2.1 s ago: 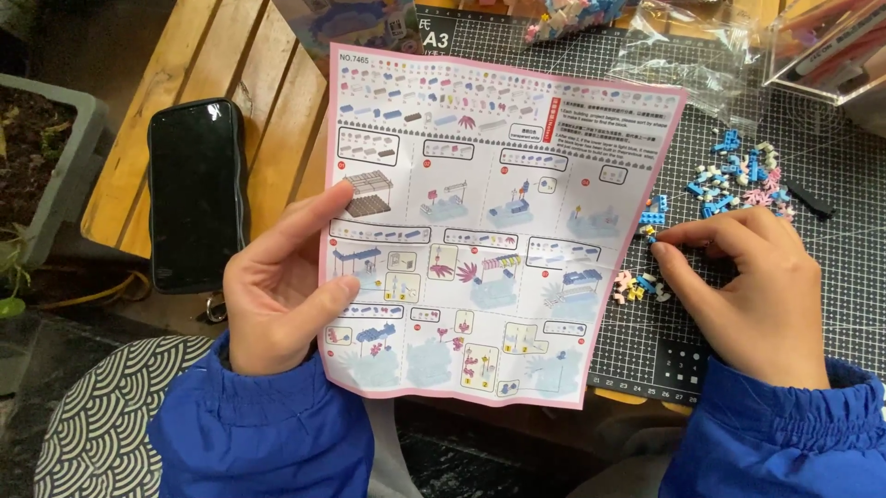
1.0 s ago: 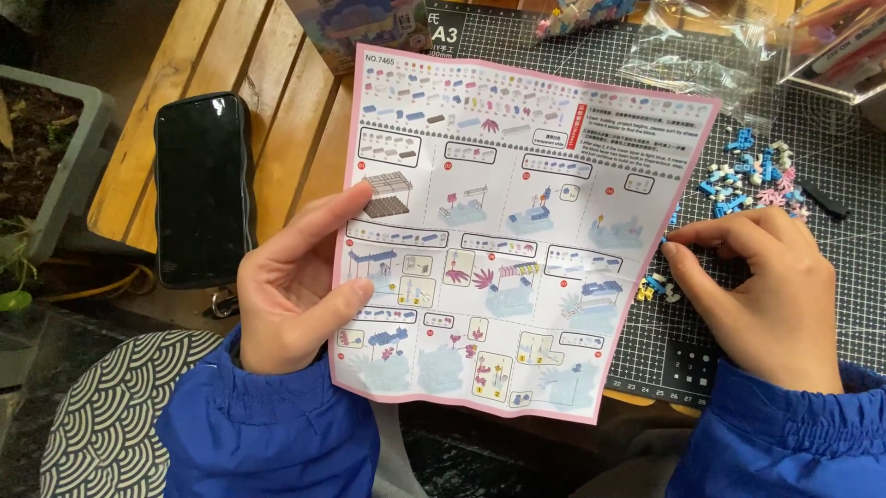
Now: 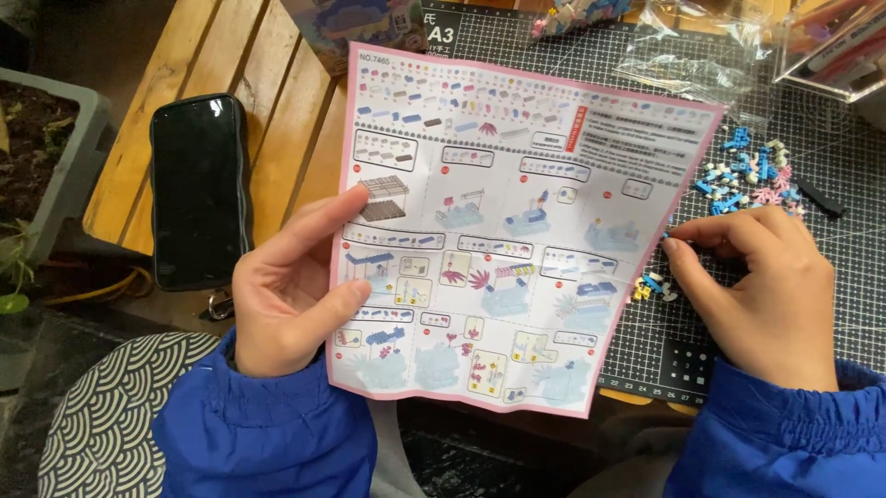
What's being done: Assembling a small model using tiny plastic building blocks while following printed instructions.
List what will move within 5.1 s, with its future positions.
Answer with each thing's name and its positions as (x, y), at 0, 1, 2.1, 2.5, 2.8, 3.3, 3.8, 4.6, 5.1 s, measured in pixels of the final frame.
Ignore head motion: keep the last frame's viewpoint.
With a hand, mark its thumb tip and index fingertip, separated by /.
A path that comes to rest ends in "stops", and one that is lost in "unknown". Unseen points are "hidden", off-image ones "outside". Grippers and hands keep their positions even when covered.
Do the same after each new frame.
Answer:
pink-bordered instruction sheet: (500, 232) (465, 224) (482, 218) (467, 219) (461, 221) (469, 216) (479, 216) (479, 205) (477, 204)
partly built blue block model: (659, 212) (659, 212) (659, 212) (659, 212) (659, 212) (659, 212) (638, 207) (629, 206) (628, 204)
tiny pale yellow block: hidden hidden (689, 237) (690, 252) (688, 259) (675, 225) stops
left hand: (365, 282)/(357, 198) (366, 264)/(353, 187) (361, 274)/(346, 200) (359, 274)/(342, 198) (361, 275)/(343, 196) (385, 247)/(382, 178) (392, 247)/(387, 180) (386, 245)/(376, 186) (383, 249)/(372, 186)
right hand: (676, 246)/(680, 239) (668, 282)/(677, 277) (693, 250)/(694, 225) (689, 261)/(692, 240) (678, 270)/(689, 245) (676, 234)/(682, 219) (672, 229)/(683, 212) stops

